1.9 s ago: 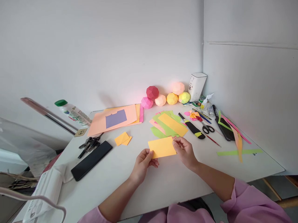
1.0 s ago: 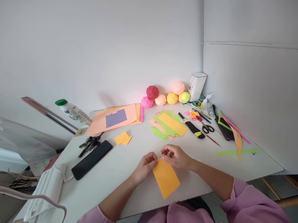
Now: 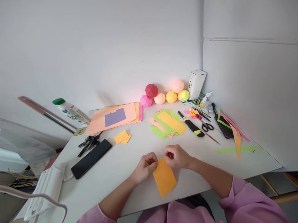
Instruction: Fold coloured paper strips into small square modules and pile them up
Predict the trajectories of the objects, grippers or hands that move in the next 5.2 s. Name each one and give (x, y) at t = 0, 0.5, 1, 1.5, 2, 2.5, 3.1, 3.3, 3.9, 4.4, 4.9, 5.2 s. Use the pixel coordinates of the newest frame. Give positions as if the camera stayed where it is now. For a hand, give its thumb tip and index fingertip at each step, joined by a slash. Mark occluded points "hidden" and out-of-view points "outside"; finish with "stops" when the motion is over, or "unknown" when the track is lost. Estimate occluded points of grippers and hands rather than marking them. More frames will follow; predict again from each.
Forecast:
orange paper strip: (164, 177) (166, 178) (167, 160) (156, 157) (155, 156) (157, 157) (160, 160) stops
left hand: (157, 164)/(155, 165) (160, 164)/(156, 166) (150, 156)/(148, 160) (151, 149)/(161, 151) (151, 150)/(156, 147) (157, 161)/(162, 148) (159, 163)/(166, 156) (158, 164)/(166, 156) (157, 164)/(166, 157) (157, 165)/(166, 157) (156, 167)/(166, 157) (154, 168)/(166, 157)
right hand: (168, 158)/(169, 160) (162, 162)/(161, 164) (168, 146)/(169, 149) (162, 168)/(161, 171) (160, 168)/(162, 169) (162, 158)/(161, 161) (163, 154)/(163, 157) stops

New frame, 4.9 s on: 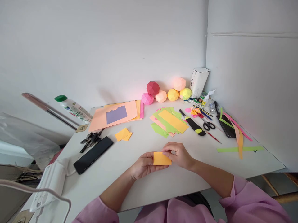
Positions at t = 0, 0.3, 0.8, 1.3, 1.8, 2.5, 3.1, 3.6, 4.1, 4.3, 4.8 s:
left hand: (156, 164)/(167, 155) (154, 166)/(167, 155) (160, 154)/(166, 153) (158, 153)/(163, 154) (158, 154)/(164, 153) (158, 153)/(162, 156) (156, 153)/(156, 157) (155, 155)/(155, 157) (154, 155)/(155, 157) (154, 155)/(155, 157) (154, 152)/(154, 155)
right hand: (165, 152)/(162, 154) (165, 152)/(162, 155) (164, 152)/(162, 154) (164, 152)/(161, 155) (164, 152)/(161, 154) (163, 152)/(161, 155) (161, 158)/(159, 154) (161, 161)/(160, 155) (161, 161)/(160, 158) (160, 161)/(161, 160) (162, 159)/(164, 163)

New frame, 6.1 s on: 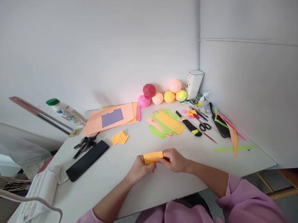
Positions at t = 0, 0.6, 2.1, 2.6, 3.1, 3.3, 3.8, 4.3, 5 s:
orange paper strip: (153, 157) (158, 149) (157, 153) (158, 152) stops
left hand: (155, 164)/(154, 168) (149, 153)/(151, 153) (157, 159)/(155, 167) (101, 156)/(90, 150) (95, 159)/(91, 151) (95, 158)/(90, 151) (95, 158)/(89, 150) (104, 151)/(102, 146) (158, 157)/(161, 156)
right hand: (161, 160)/(165, 164) (164, 153)/(170, 156) (162, 161)/(164, 159) (162, 159)/(163, 159) (161, 159)/(162, 159) (161, 159)/(162, 159) (161, 160)/(163, 159) (161, 159)/(162, 158) (159, 157)/(158, 161)

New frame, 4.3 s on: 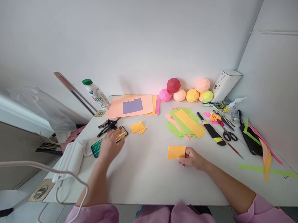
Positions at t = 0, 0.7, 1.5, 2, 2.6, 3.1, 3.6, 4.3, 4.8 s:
orange paper strip: (176, 152) (178, 151) (183, 156) (183, 154) (182, 153) (182, 153) (181, 149) (176, 147) (174, 146)
left hand: (125, 138)/(123, 133) (178, 159)/(180, 158) (175, 170)/(174, 166) (175, 169)/(174, 164) (174, 167)/(173, 161) (175, 167)/(178, 161) (175, 158)/(175, 158) (173, 156)/(173, 154) (171, 155)/(172, 154)
right hand: (179, 161)/(180, 160) (177, 158)/(176, 162) (183, 164)/(182, 163) (182, 159)/(182, 163) (183, 160)/(186, 162) (184, 162)/(185, 162) (183, 157)/(183, 159) (182, 154)/(181, 152) (182, 151)/(185, 151)

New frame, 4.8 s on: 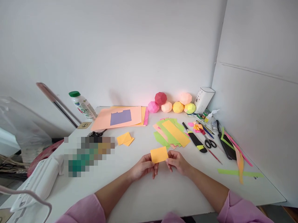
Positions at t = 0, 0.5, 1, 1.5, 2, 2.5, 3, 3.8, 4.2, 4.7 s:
orange paper strip: (159, 155) (160, 151) (159, 165) (158, 167) (160, 167) (131, 136) (127, 133) stops
left hand: (155, 164)/(157, 163) (155, 154)/(152, 158) (159, 161)/(159, 166) (157, 159)/(162, 163) (158, 158)/(160, 167) (127, 136)/(128, 139) (149, 158)/(153, 150) (150, 158)/(154, 149) (152, 163)/(158, 160) (152, 160)/(158, 154)
right hand: (166, 159)/(169, 159) (166, 157)/(169, 159) (163, 165)/(164, 163) (164, 161)/(166, 164) (165, 158)/(166, 162) (165, 156)/(166, 162) (175, 146)/(173, 144) (179, 142)/(178, 145) (178, 146)/(180, 139) (177, 144)/(176, 147)

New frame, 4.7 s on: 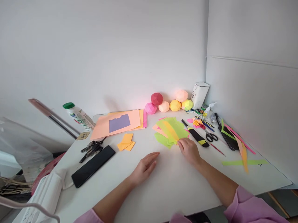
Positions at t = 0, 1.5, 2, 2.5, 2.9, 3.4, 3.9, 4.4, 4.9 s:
orange paper strip: (171, 131) (161, 172) (160, 167) (161, 172) (160, 172) (160, 180) (160, 182) (159, 182) (159, 175)
left hand: (156, 164)/(160, 156) (158, 170)/(163, 161) (158, 170)/(162, 162) (159, 168)/(161, 168) (158, 165)/(161, 168) (158, 165)/(160, 169) (159, 166)/(160, 169) (159, 166)/(160, 169) (156, 162)/(155, 166)
right hand: (179, 144)/(178, 147) (167, 166)/(166, 164) (166, 163)/(168, 165) (166, 163)/(174, 166) (165, 165)/(169, 168) (164, 168)/(167, 173) (163, 170)/(166, 174) (163, 170)/(166, 174) (164, 167)/(167, 171)

